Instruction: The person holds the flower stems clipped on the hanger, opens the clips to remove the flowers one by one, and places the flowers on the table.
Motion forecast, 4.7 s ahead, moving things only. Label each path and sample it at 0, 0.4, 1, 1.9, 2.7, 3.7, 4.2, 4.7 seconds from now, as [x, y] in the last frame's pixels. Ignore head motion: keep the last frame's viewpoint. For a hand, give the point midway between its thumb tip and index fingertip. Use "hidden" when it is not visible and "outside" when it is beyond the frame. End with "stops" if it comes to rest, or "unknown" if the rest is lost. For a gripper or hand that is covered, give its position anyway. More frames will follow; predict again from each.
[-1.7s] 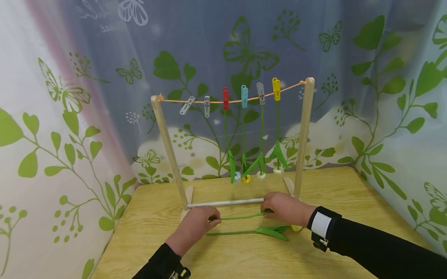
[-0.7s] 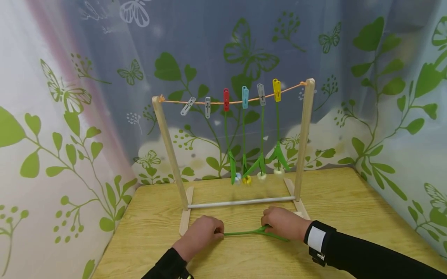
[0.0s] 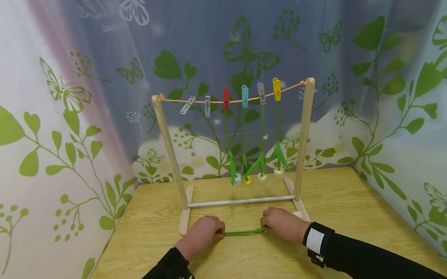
left hand: [224, 231] [224, 231] [225, 232] [229, 219] [228, 210] [226, 193] [225, 183] [226, 167]
right hand: [263, 227] [262, 227] [259, 226] [253, 207] [246, 168] [234, 126] [229, 111] [226, 101]

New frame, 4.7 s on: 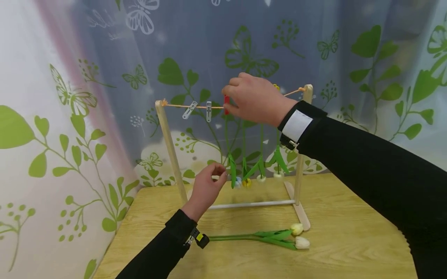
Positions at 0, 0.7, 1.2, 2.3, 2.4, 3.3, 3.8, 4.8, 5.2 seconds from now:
light blue tulip: [230, 156] [230, 156] [230, 156] [232, 157] [232, 156] [236, 160] [236, 163] [237, 168] [238, 169]
left hand: [227, 170] [223, 143] [227, 133] [231, 123] [231, 123] [233, 125] [232, 128] [234, 133] [234, 133]

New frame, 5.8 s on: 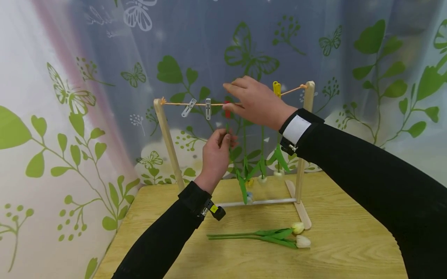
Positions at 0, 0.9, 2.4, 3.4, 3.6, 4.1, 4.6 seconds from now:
light blue tulip: [237, 169] [236, 172] [238, 176] [245, 178] [245, 178] [251, 187] [252, 191]
left hand: [231, 135] [228, 139] [222, 142] [219, 153] [218, 156] [216, 172] [214, 181]
right hand: [225, 101] [236, 150] [239, 182] [250, 183] [251, 184] [258, 190] [258, 192]

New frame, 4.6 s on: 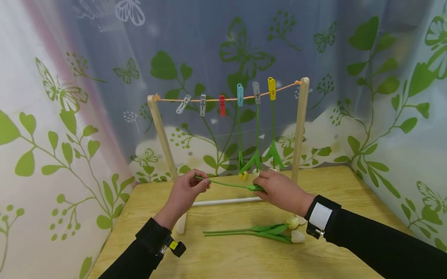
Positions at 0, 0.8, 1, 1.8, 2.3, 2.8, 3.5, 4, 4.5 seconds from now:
light blue tulip: [248, 188] [249, 192] [248, 194] [250, 202] [251, 209] [250, 218] [250, 227] stops
left hand: [210, 179] [211, 192] [210, 195] [213, 202] [213, 208] [214, 216] [216, 224] [216, 228] [216, 229]
right hand: [254, 189] [254, 192] [254, 194] [255, 202] [254, 207] [254, 215] [254, 223] stops

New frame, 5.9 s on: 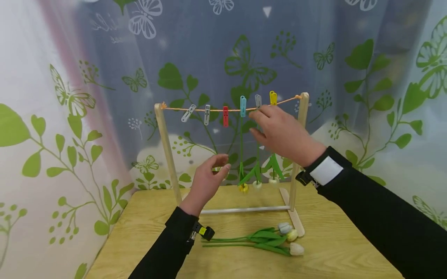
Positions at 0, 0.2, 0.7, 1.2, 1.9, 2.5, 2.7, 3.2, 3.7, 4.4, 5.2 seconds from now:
bright yellow tulip: [242, 160] [242, 160] [242, 160] [242, 160] [242, 160] [242, 162] [242, 163] [243, 165] [243, 166] [241, 167] [239, 170]
left hand: [229, 161] [232, 149] [236, 137] [238, 132] [243, 125] [245, 124] [246, 124] [247, 124] [247, 126] [247, 127] [246, 132]
right hand: [249, 127] [246, 115] [244, 105] [242, 101] [240, 105] [239, 107] [239, 109] [240, 112] stops

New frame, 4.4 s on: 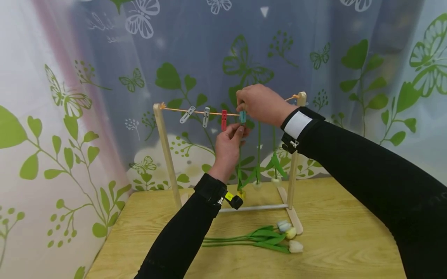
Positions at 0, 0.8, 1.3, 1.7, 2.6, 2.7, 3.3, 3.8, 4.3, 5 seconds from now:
bright yellow tulip: [240, 167] [238, 169] [239, 169] [240, 169] [241, 169] [240, 169] [242, 168] [247, 166] [253, 162] [258, 151]
left hand: [245, 127] [244, 132] [245, 132] [245, 132] [246, 132] [245, 131] [242, 131] [239, 130] [228, 134] [212, 148]
right hand: [238, 112] [238, 112] [239, 110] [236, 104] [247, 134] [248, 140] [240, 172] [244, 169] [252, 167] [259, 153]

